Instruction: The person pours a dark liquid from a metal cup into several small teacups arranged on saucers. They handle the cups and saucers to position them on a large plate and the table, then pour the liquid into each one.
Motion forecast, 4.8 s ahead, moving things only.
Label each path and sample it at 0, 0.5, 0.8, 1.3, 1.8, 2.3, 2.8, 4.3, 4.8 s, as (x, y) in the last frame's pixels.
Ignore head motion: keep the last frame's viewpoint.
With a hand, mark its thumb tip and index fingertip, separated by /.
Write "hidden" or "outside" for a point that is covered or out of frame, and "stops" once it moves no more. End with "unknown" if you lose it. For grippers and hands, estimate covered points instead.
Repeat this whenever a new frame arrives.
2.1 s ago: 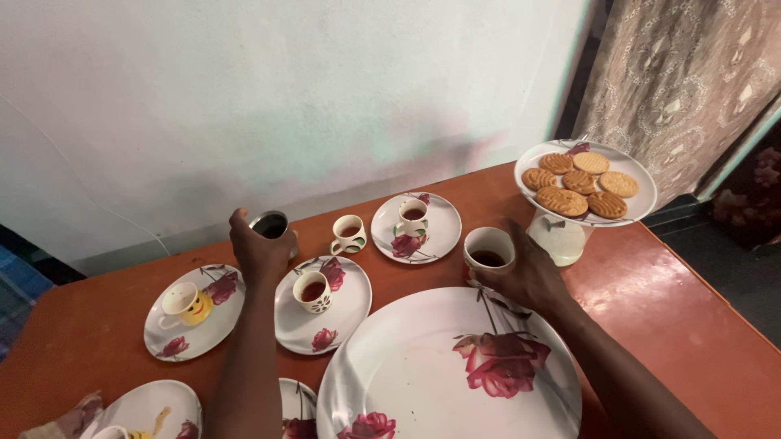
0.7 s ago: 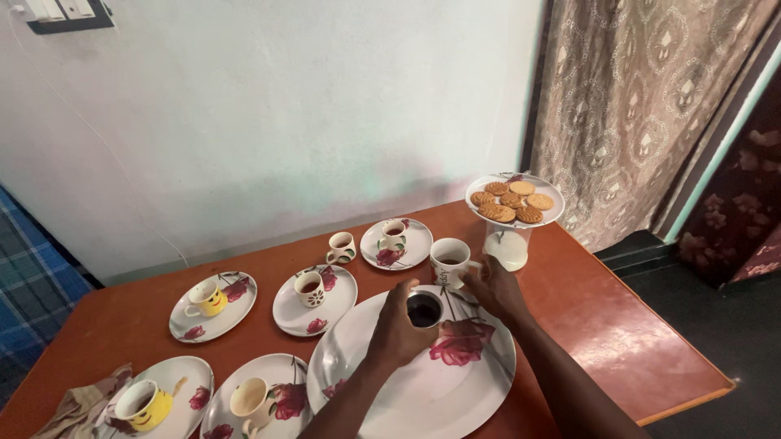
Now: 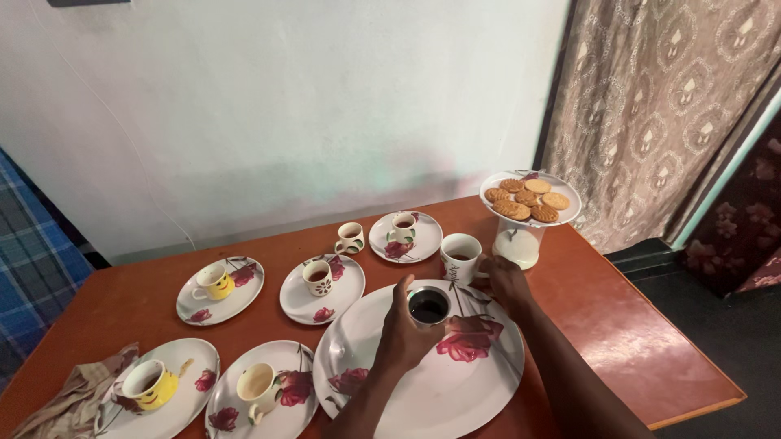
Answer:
small steel cup: (428, 310) (427, 310) (428, 311) (402, 300) (387, 290) (393, 272) (391, 251) (400, 321) (403, 323)
white mug with apple print: (460, 257) (460, 258) (463, 246) (450, 274) (424, 314) (427, 313) (431, 316) (438, 283) (419, 285)
left hand: (447, 324)/(410, 275) (445, 327)/(406, 274) (443, 326)/(409, 288) (422, 317)/(397, 288) (390, 310)/(381, 277) (383, 293)/(387, 257) (399, 274)/(388, 225) (415, 346)/(398, 308) (416, 350)/(398, 310)
right hand: (484, 260)/(478, 265) (483, 260)/(479, 266) (489, 253)/(481, 259) (480, 271)/(477, 284) (448, 304)/(455, 322) (454, 304)/(458, 322) (458, 304)/(460, 321) (469, 275)/(470, 287) (444, 289)/(448, 278)

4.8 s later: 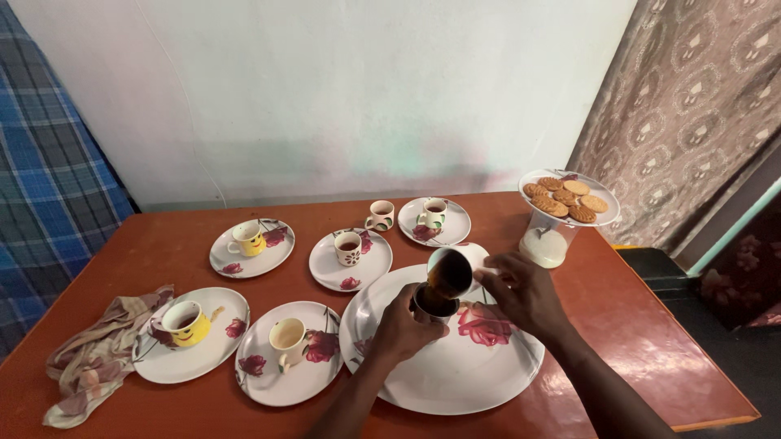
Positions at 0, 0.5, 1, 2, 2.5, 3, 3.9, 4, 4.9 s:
small steel cup: (434, 305) (433, 303) (434, 302) (424, 290) (441, 269) (447, 247) (428, 275) (426, 286) (433, 307)
white mug with apple print: (456, 270) (457, 255) (462, 237) (480, 270) (461, 301) (467, 303) (472, 294) (474, 286) (455, 259)
left hand: (446, 331)/(429, 292) (444, 329)/(430, 292) (447, 328)/(434, 294) (438, 316)/(424, 281) (437, 289)/(442, 241) (435, 264)/(449, 224) (440, 300)/(425, 262) (437, 311)/(422, 276) (443, 333)/(433, 291)
right hand: (482, 275)/(485, 266) (479, 267)/(485, 254) (483, 258)/(489, 243) (515, 275)/(507, 283) (494, 296)/(486, 309) (499, 296)/(491, 309) (505, 289)/(494, 301) (507, 284)/(495, 295) (474, 293)/(482, 277)

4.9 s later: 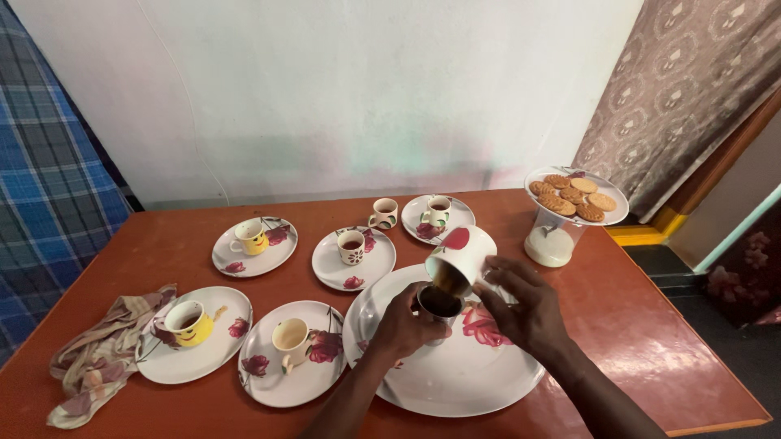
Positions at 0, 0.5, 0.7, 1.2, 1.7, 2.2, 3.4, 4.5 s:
small steel cup: (438, 306) (437, 304) (437, 302) (434, 289) (436, 284) (432, 288) (438, 274) (432, 289)
white mug with apple print: (460, 259) (458, 260) (474, 257) (481, 287) (472, 303) (474, 303) (469, 308) (484, 298)
left hand: (448, 332)/(438, 290) (449, 331)/(439, 286) (448, 330)/(441, 288) (443, 318)/(436, 278) (443, 309)/(437, 270) (443, 313)/(433, 278) (448, 297)/(440, 262) (445, 313)/(433, 280)
right hand: (480, 293)/(488, 277) (480, 289)/(483, 274) (509, 266)/(499, 270) (513, 288)/(506, 299) (502, 299)/(500, 315) (507, 304)/(502, 316) (503, 301)/(493, 311) (521, 297)/(507, 300)

